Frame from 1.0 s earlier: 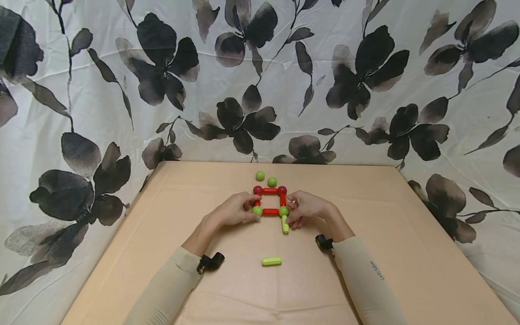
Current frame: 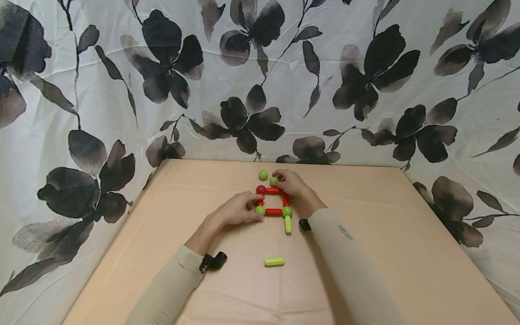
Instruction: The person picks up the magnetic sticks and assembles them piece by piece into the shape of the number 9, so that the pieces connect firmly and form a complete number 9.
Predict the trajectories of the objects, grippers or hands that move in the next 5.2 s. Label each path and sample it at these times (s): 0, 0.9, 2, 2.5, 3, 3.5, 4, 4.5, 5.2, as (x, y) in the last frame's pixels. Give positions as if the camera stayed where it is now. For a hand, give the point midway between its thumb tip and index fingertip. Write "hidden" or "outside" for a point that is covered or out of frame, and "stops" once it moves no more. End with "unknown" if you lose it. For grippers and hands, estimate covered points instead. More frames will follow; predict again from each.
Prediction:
green magnetic ball: (275, 181) (285, 219) (287, 239) (288, 244) (285, 244) (288, 241) stops
right hand: (271, 180) (283, 223) (284, 242) (284, 244) (281, 245) (281, 242) stops

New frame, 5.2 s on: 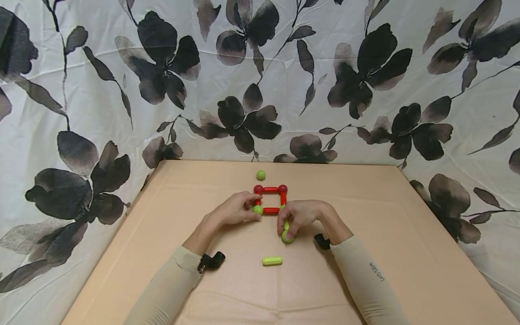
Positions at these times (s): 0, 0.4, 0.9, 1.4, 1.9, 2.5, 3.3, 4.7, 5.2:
lime green magnetic stick: (272, 261) (272, 261) (272, 261) (272, 261) (276, 257) (274, 232) stops
left hand: (260, 208) (260, 209) (260, 209) (267, 220) (272, 260) (272, 238) (269, 240) (260, 171) (264, 174)
right hand: (281, 238) (278, 226) (277, 207) (278, 209) (280, 207) (280, 206) (279, 208) (271, 231) (272, 237)

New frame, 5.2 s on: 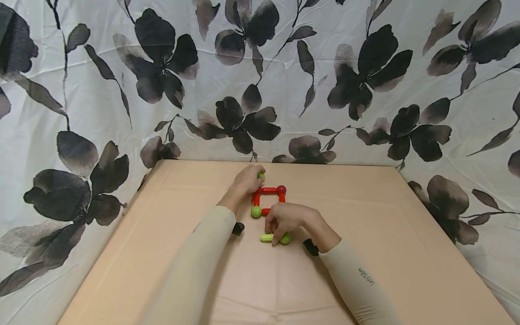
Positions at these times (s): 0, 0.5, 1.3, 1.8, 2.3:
green magnetic ball: (261, 175) (251, 170) (255, 207) (251, 234) (254, 236)
left hand: (262, 176) (253, 168) (257, 212) (254, 241) (256, 242)

